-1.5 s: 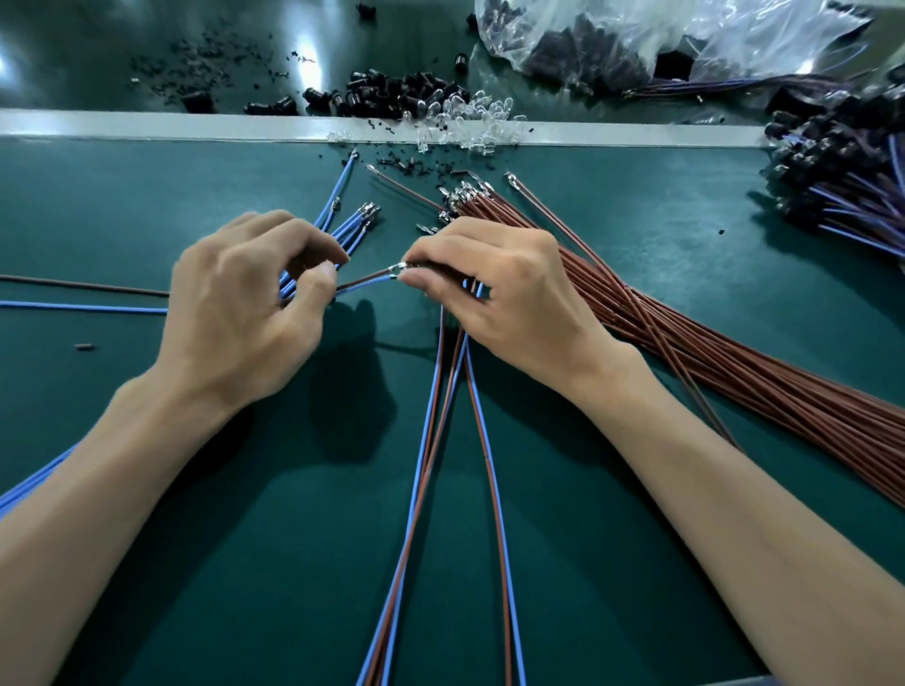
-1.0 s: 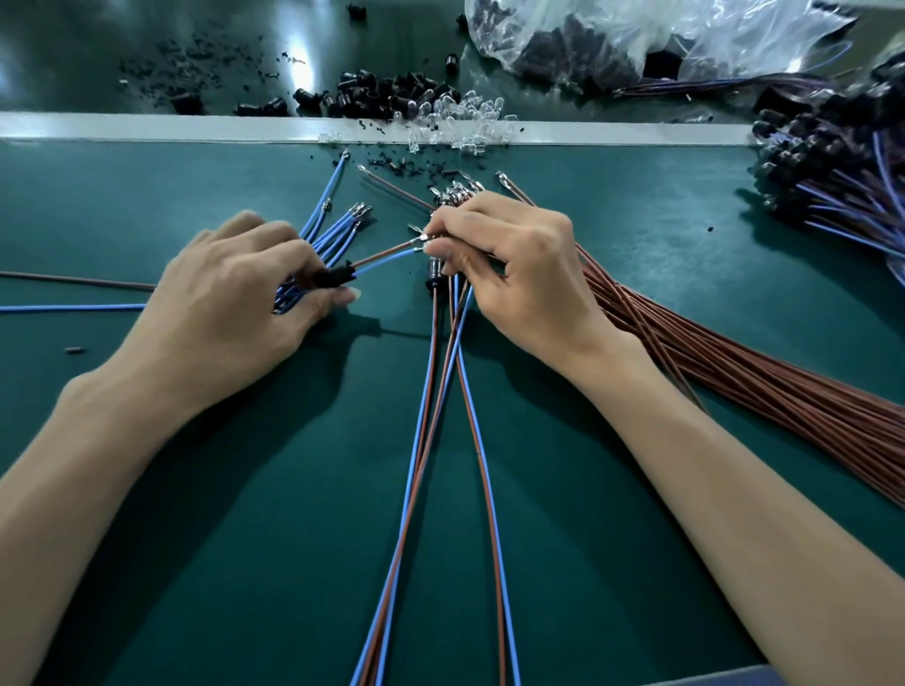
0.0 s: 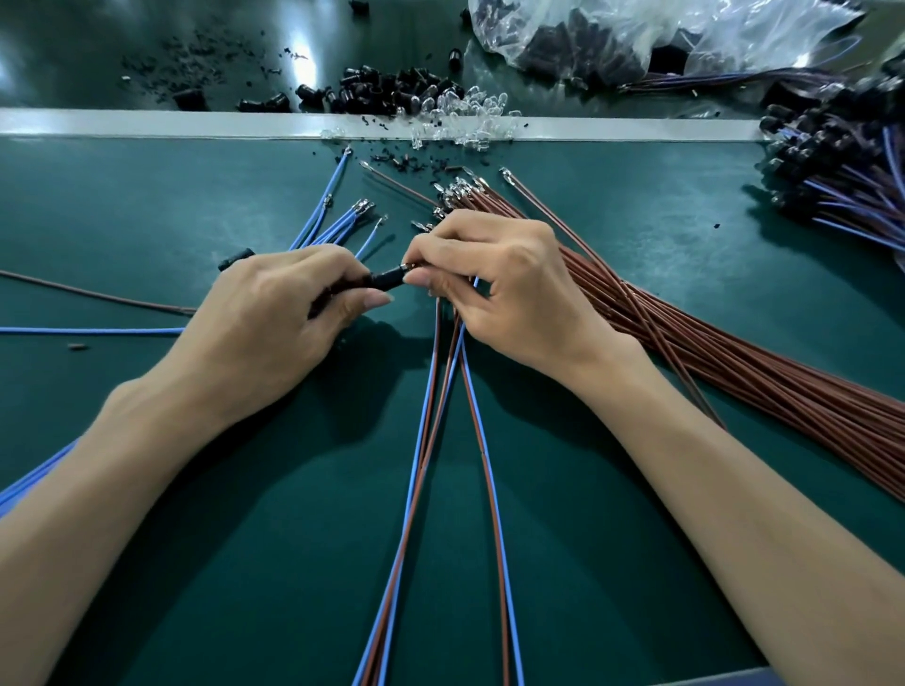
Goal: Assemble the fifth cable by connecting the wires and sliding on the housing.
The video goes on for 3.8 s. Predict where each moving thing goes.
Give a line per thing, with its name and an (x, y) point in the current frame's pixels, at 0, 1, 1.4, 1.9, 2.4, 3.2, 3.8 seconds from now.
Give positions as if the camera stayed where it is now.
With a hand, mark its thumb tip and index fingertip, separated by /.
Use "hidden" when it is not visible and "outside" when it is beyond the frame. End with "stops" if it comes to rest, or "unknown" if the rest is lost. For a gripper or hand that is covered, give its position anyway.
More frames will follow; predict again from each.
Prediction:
blue and brown wire pair: (163, 320) (167, 307) (178, 302) (173, 300) (172, 302) (327, 478) (463, 480)
black connector housing: (385, 279) (397, 288) (404, 297) (414, 285) (422, 285) (503, 176) hidden
left hand: (388, 289)/(365, 289) (374, 285)/(364, 304) (366, 293)/(361, 322) (372, 286)/(361, 309) (359, 281)/(351, 301) (469, 339)/(484, 326) (480, 355)/(455, 369)
right hand: (414, 261)/(416, 256) (383, 296)/(385, 262) (379, 310)/(403, 294) (391, 294)/(408, 285) (394, 289)/(403, 283) (481, 176)/(510, 166) (438, 233)/(440, 234)

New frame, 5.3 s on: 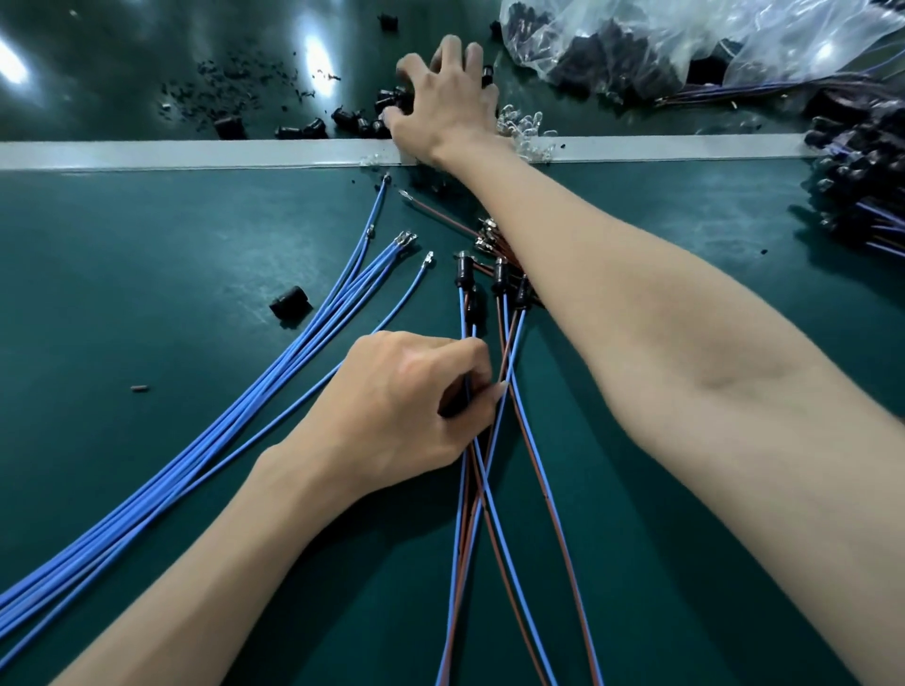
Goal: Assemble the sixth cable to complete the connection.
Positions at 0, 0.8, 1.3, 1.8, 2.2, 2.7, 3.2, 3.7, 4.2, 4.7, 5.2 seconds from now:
blue and brown wire pair: (485, 495) (488, 502) (491, 512) (499, 528) (499, 528) (499, 528) (490, 527) (451, 524) (496, 490) stops
black connector housing: hidden hidden (415, 146) (447, 212) (478, 277) (527, 382) (509, 376) (446, 322) (450, 358) (467, 362) (467, 366)
brown wire: hidden hidden (614, 395) (614, 395) (614, 395) (614, 395) (577, 389) (556, 329) (614, 317) (522, 294) (538, 269)
left hand: (500, 384)/(470, 390) (496, 385)/(470, 392) (505, 370)/(469, 377) (457, 277)/(427, 219) (427, 255)/(420, 296) (596, 409)/(571, 404) (530, 353)/(506, 378) (510, 292)/(454, 334) (482, 353)/(459, 364) (530, 336)/(479, 369) (521, 335)/(481, 365)
right hand: (398, 111)/(408, 77) (432, 129)/(407, 107) (430, 133)/(415, 124) (424, 248)/(439, 252) (510, 84)/(444, 180) (549, 56)/(489, 117) (486, 284)/(527, 332) (528, 243)/(536, 292) (578, 198)/(556, 228) (565, 197)/(524, 196) (562, 201)/(542, 244)

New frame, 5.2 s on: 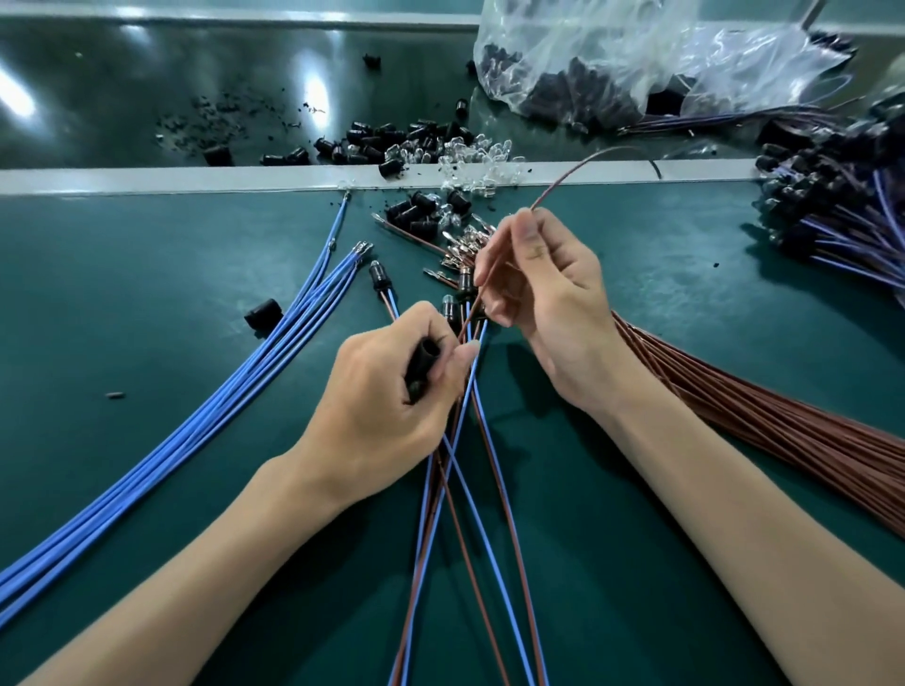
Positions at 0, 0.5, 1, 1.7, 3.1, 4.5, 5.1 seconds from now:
black connector housing: (421, 365) (428, 358) (420, 347) (416, 307) (426, 307) (429, 305) (443, 315)
brown wire: (488, 276) (508, 228) (534, 227) (555, 231) (555, 233) (553, 246) (550, 239)
left hand: (474, 337)/(432, 364) (460, 340)/(434, 352) (465, 328)/(428, 357) (432, 303)/(420, 294) (437, 306)/(437, 294) (438, 307)/(446, 283) (458, 318)/(450, 297)
right hand: (511, 215)/(493, 254) (483, 235)/(464, 260) (468, 251)/(459, 278) (469, 248)/(465, 264) (452, 262)/(452, 279) (436, 288)/(452, 294) (440, 278)/(455, 292)

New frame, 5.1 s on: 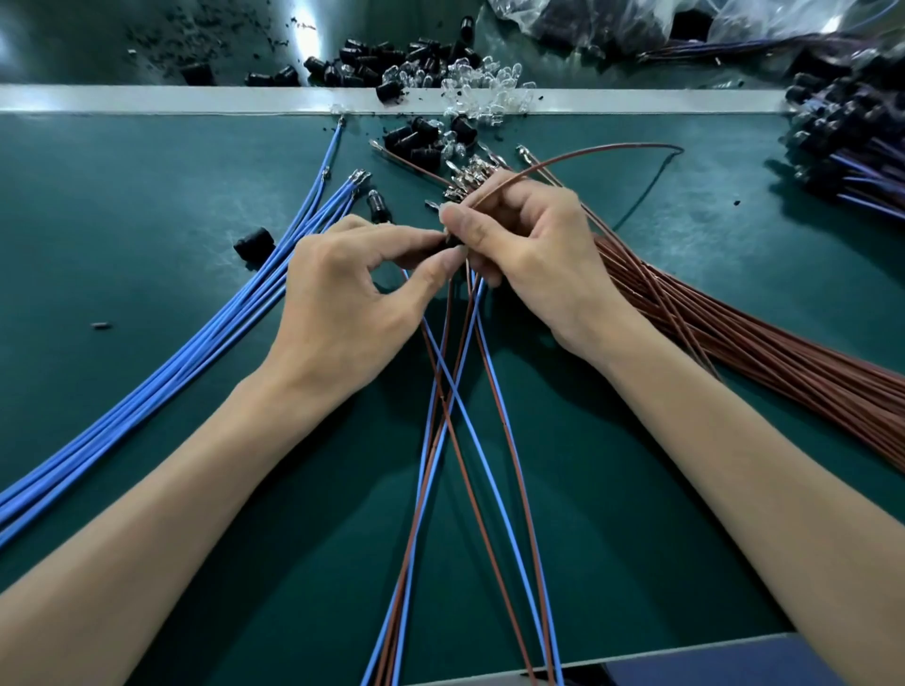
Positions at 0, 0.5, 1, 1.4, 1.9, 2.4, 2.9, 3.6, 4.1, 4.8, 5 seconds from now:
blue and brown wire pair: (467, 436) (467, 436) (467, 436) (467, 436) (467, 436) (467, 436) (467, 436) (467, 436) (503, 431) (496, 415) (496, 415)
black connector housing: (378, 206) (378, 206) (378, 206) (378, 206) (378, 206) hidden hidden hidden (399, 210) stops
black connector housing: (445, 245) (446, 240) (450, 241) (449, 245) (461, 234) (460, 233) (459, 237) hidden hidden (363, 215) (381, 237)
brown wire: (566, 156) (567, 154) (544, 155) (475, 195) (443, 302) (414, 375) (405, 414) (324, 423) (282, 450) (260, 456) (255, 458)
left hand: (462, 246)/(453, 226) (461, 244)/(458, 229) (464, 248)/(461, 250) (479, 251)/(472, 260) (484, 238)/(477, 243) (475, 241)/(452, 254) (479, 249)/(450, 265) (364, 191)/(360, 247) (347, 217)/(314, 209) (389, 206)/(361, 216) (409, 227)/(380, 239)
right hand: (444, 202)/(459, 218) (494, 149)/(481, 174) (496, 152)/(489, 183) (438, 207)/(441, 233) (456, 191)/(465, 208) (492, 149)/(485, 186) (480, 157)/(478, 183) (411, 229)/(416, 237) (411, 263)/(442, 279) (405, 234)/(416, 242) (422, 208)/(424, 235)

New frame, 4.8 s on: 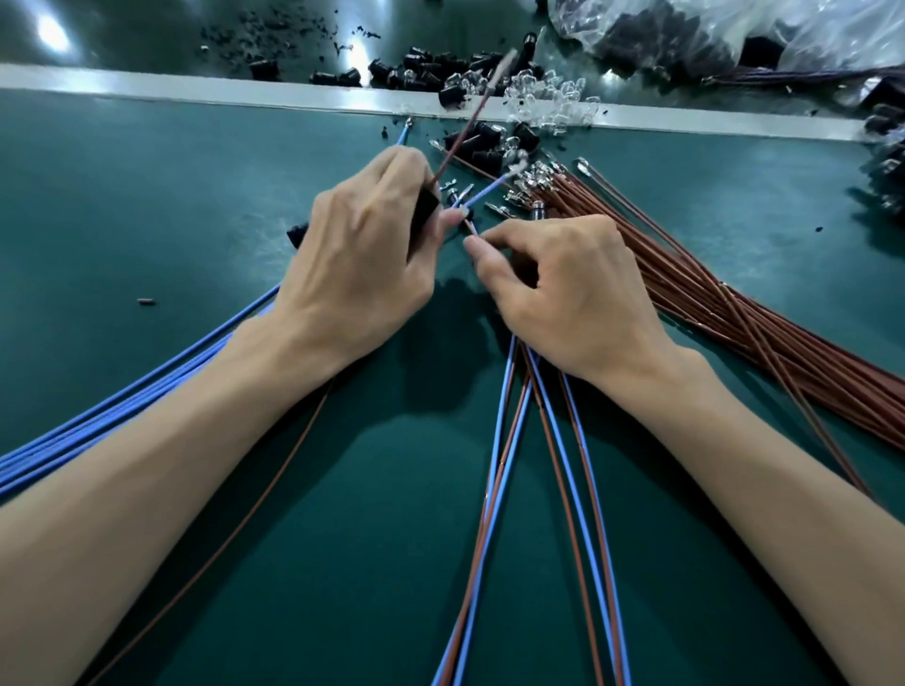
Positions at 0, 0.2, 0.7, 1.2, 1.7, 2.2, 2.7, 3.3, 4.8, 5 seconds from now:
black connector housing: (423, 209) (439, 234) (444, 247) (445, 259) (443, 263) (441, 267) (446, 265) (433, 213) (459, 230) (467, 239)
brown wire: (290, 455) (285, 457) (282, 461) (286, 451) (283, 455) (287, 449) (275, 469) (277, 451) (282, 437) (293, 422)
blue wire: (212, 351) (223, 343) (228, 341) (509, 222) (528, 209) (622, 151) (667, 119) (686, 123) (695, 142) (699, 157)
left hand: (451, 202)/(421, 211) (470, 225)/(438, 236) (464, 243)/(442, 257) (472, 245)/(442, 266) (468, 247)/(435, 268) (458, 249)/(432, 266) (483, 252)/(437, 271) (457, 204)/(434, 233) (500, 247)/(467, 218) (499, 255)/(471, 255)
right hand: (466, 231)/(472, 243) (487, 206)/(484, 235) (485, 206)/(489, 219) (591, 141)/(573, 179) (544, 159)/(525, 206) (541, 163)/(526, 197) (556, 161)/(539, 185) (585, 145)/(581, 160) (486, 211)/(521, 193) (476, 221)/(508, 210)

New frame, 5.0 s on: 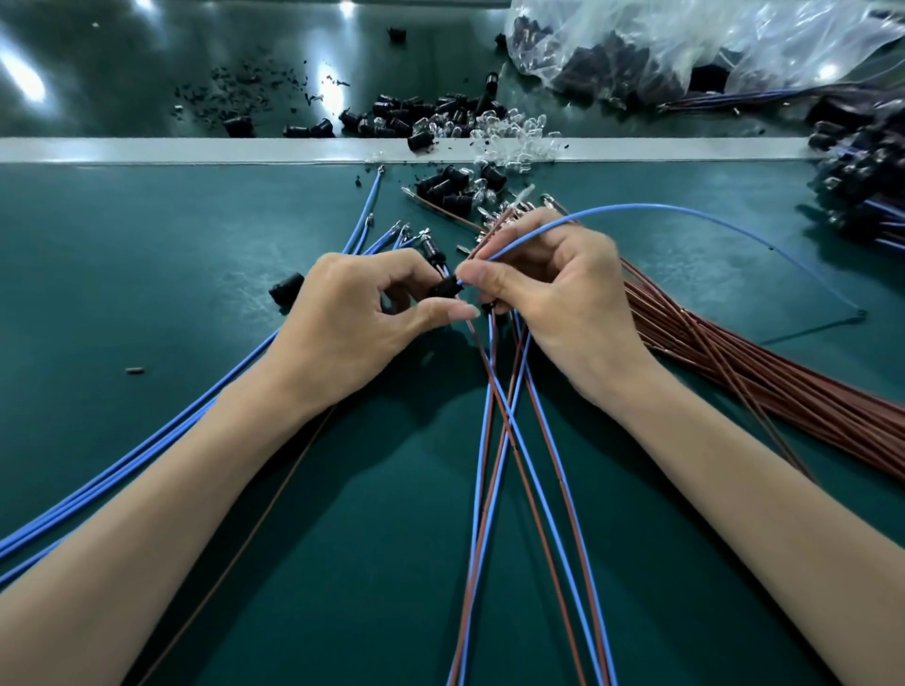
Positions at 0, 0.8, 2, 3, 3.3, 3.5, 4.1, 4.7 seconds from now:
black connector housing: (444, 289) (452, 301) (445, 296) (447, 309) (446, 312) (445, 315) (445, 294) (444, 305)
brown wire: (287, 481) (315, 474) (316, 483) (321, 482) (317, 484) (317, 486) (311, 485) (301, 491)
blue wire: (651, 206) (616, 174) (596, 166) (546, 191) (555, 195) (549, 193) (524, 208) (529, 228)
left hand: (475, 304)/(449, 301) (482, 305)/(425, 323) (470, 286)/(424, 320) (478, 312)/(414, 337) (477, 314)/(411, 338) (477, 315)/(412, 340) (479, 299)/(438, 330) (480, 313)/(435, 339)
right hand: (451, 272)/(480, 262) (490, 221)/(495, 253) (474, 243)/(481, 258) (511, 204)/(499, 237) (513, 205)/(517, 238) (507, 211)/(512, 232) (507, 208)/(511, 240) (489, 226)/(498, 248)

